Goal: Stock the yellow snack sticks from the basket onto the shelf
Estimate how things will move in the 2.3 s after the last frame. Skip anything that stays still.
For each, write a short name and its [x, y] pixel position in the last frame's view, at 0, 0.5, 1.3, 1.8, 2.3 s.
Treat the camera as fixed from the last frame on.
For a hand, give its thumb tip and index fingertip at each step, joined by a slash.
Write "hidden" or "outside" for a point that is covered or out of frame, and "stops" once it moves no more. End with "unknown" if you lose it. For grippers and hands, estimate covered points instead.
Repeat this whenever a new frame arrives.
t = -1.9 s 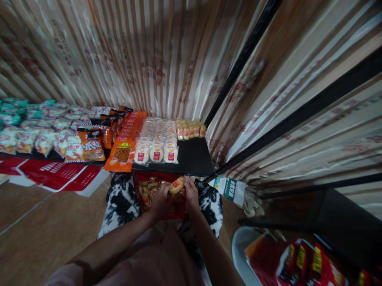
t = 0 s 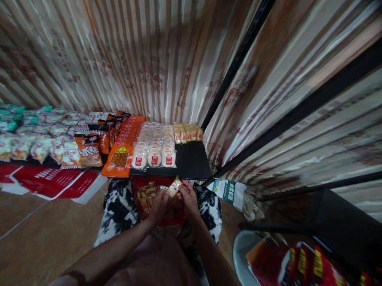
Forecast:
yellow snack stick packet with red label: [174, 188] [175, 187] [178, 186] [183, 185] [186, 177]
left hand: [166, 194]/[169, 198] [167, 195]/[170, 198] [172, 195]/[172, 192] [173, 195]/[177, 194] [179, 188]/[183, 186]
right hand: [179, 185]/[182, 181] [179, 186]/[182, 181] [183, 189]/[184, 181] [183, 186]/[182, 183] [188, 179]/[190, 176]

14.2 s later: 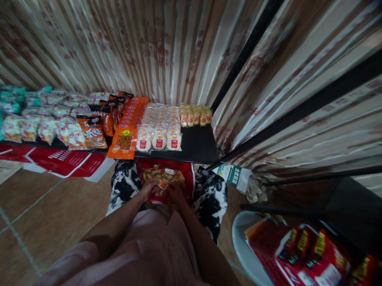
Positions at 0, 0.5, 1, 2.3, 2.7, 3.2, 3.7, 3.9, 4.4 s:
yellow snack stick packet with red label: [162, 184] [164, 185] [168, 180] [187, 166] [191, 161] [196, 152] [199, 143] [200, 140] [203, 131]
left hand: [160, 182]/[159, 182] [165, 181]/[161, 181] [170, 182]/[168, 179] [186, 168]/[183, 167] [188, 162]/[188, 161] [191, 154]/[194, 152] [195, 148]/[198, 144] [196, 145]/[199, 142] [201, 136]/[202, 134]
right hand: [167, 186]/[165, 187] [167, 188]/[166, 188] [169, 185]/[168, 182] [189, 171]/[187, 168] [194, 164]/[192, 161] [199, 155]/[197, 152] [200, 149]/[201, 144] [200, 144]/[202, 141] [203, 135]/[206, 132]

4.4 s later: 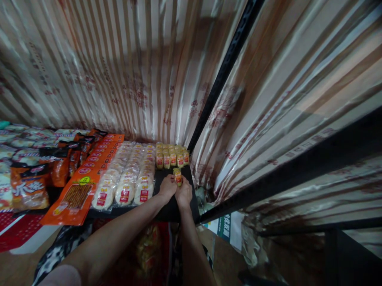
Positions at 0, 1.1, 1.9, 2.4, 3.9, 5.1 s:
yellow snack stick packet with red label: [177, 176] [189, 164] [188, 161] stops
left hand: [175, 183]/[177, 179] [186, 174]/[190, 170] unknown
right hand: [177, 182]/[181, 176] [188, 173]/[192, 165] [185, 174]/[188, 165] [182, 172]/[187, 165] [183, 173]/[188, 164] [185, 174]/[188, 164]

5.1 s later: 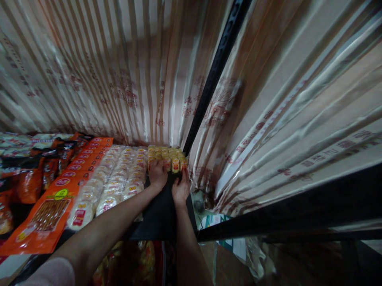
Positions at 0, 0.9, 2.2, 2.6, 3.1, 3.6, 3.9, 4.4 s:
left hand: [163, 166]/[165, 163] [165, 164]/[167, 159] [172, 155]/[176, 154] [179, 159]/[183, 158] [178, 160]/[182, 160] [182, 162]/[186, 163] [181, 163]/[186, 160] [177, 168]/[181, 167]

